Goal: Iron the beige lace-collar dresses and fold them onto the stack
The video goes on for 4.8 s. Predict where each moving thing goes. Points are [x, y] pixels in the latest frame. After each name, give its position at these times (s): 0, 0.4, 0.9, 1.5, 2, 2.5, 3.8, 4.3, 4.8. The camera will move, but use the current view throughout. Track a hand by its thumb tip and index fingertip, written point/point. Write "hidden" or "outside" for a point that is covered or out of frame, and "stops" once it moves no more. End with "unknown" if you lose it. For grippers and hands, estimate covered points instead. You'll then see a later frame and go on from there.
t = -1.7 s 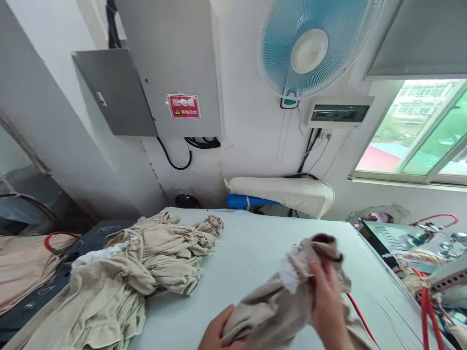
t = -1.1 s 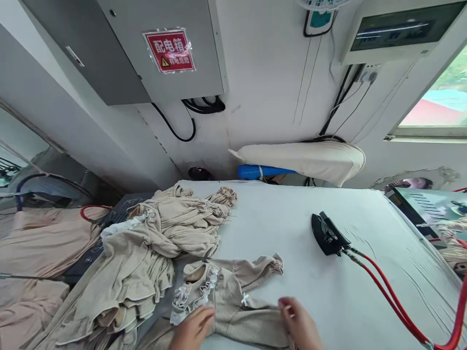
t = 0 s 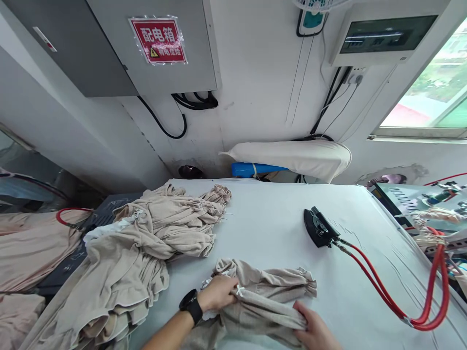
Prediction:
beige lace-collar dress: [244, 311] [249, 301] [253, 310] [265, 289] [265, 291] [267, 290] [267, 286] [270, 300] [293, 290]
black steam iron: [319, 228] [319, 228] [319, 228] [319, 228] [319, 228] hidden [336, 267] [389, 269] [389, 269]
left hand: [239, 302]/[242, 293] [244, 281]/[243, 272] [244, 289]/[244, 277] [254, 268]/[252, 261] [250, 267]/[248, 267] [251, 267]/[249, 266] [253, 271]/[252, 267] [272, 261]/[274, 264] [223, 229]/[221, 233]
right hand: [297, 331]/[293, 324] [307, 302]/[297, 288] [286, 294]/[286, 289] [291, 262]/[287, 260] [278, 272]/[278, 272] unknown

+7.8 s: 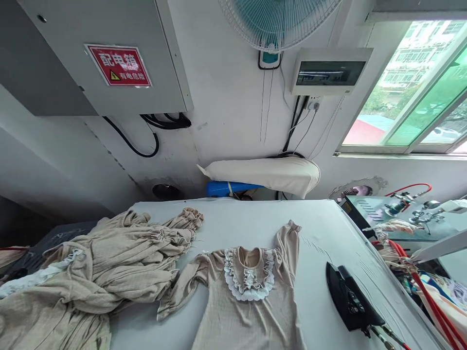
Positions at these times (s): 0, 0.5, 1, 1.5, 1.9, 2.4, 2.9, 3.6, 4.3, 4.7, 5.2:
beige lace-collar dress: hidden [249, 230] [249, 298] [250, 301] [250, 303] [250, 298] [250, 298] [250, 299] [250, 297] [252, 297] [251, 301]

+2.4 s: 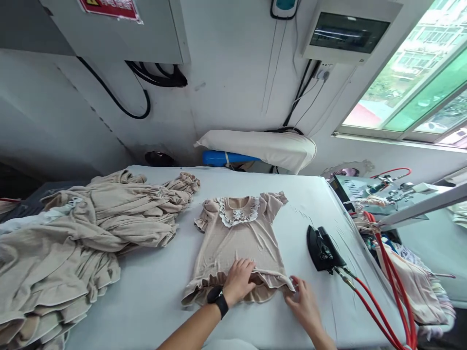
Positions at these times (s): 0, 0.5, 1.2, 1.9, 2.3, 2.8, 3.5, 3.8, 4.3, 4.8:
beige lace-collar dress: [239, 246] [240, 246] [239, 247] [240, 246] [241, 246] [241, 248] [241, 253] [240, 253] [241, 256] [241, 261]
left hand: [252, 281]/[256, 271] [267, 276]/[269, 279] [269, 281]/[270, 277] [275, 289]/[276, 292] [271, 295]/[281, 285] [273, 306]/[284, 306] [247, 299]/[246, 303] [242, 287]/[243, 285] [232, 302]/[236, 302] [201, 285]/[209, 283]
right hand: [289, 291]/[291, 279] [290, 286]/[289, 286] [286, 282]/[286, 280] [290, 286]/[289, 281] [293, 290]/[291, 283] [296, 291]/[294, 280] [260, 300]/[258, 294] [259, 293]/[254, 293] [261, 311]/[255, 309] [221, 305]/[223, 297]

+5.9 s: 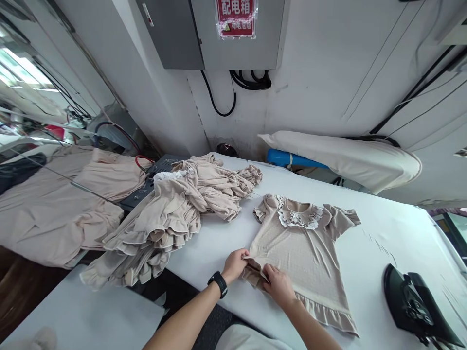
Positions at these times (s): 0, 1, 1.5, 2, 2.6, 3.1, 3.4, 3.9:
beige lace-collar dress: [299, 255] [295, 257] [296, 253] [296, 255] [300, 251] [300, 250] [300, 250] [293, 243]
black steam iron: [412, 304] [412, 304] [412, 304] [412, 304] [412, 304] [377, 291] [339, 316] [249, 272]
left hand: [245, 263]/[249, 261] [239, 271]/[247, 271] [242, 267]/[240, 269] [271, 292]/[270, 293] [311, 298]/[308, 299] [320, 311]/[323, 314] [243, 261]/[238, 269] [224, 244]/[225, 249]
right hand: [270, 284]/[265, 278] [270, 290]/[260, 282] [275, 309]/[267, 290] [288, 309]/[280, 290] [396, 297]/[397, 287] [367, 278]/[371, 287] [333, 311]/[342, 317] [233, 273]/[245, 269]

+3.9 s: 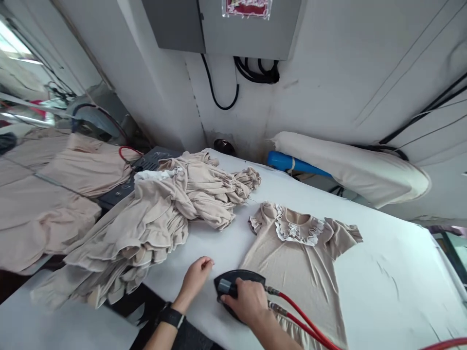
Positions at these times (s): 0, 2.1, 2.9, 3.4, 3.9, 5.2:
beige lace-collar dress: [296, 272] [296, 272] [311, 276] [297, 279] [281, 298] [281, 298]
black steam iron: [239, 292] [410, 313] [410, 313] [410, 313] [419, 309] [281, 267]
left hand: [214, 260]/[214, 266] [232, 239]/[232, 235] [312, 253]/[311, 250] [309, 249]/[310, 247] [306, 242]/[306, 238] [269, 234]/[272, 234]
right hand: [222, 298]/[235, 292] [370, 329]/[372, 323] [326, 267]/[327, 261] [396, 285]/[401, 282] [439, 292]/[435, 297] [279, 265]/[281, 261]

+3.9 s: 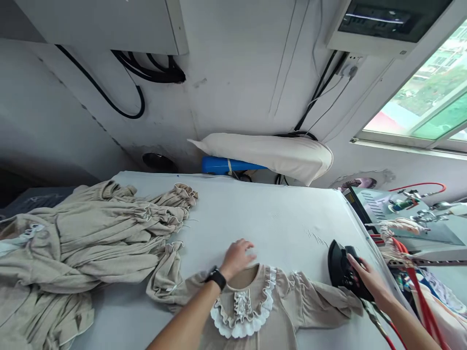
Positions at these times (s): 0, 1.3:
black steam iron: [348, 270] [237, 292]
left hand: [251, 256]/[252, 250] [211, 265]/[217, 262]
right hand: [352, 259]/[353, 260] [223, 305]/[227, 295]

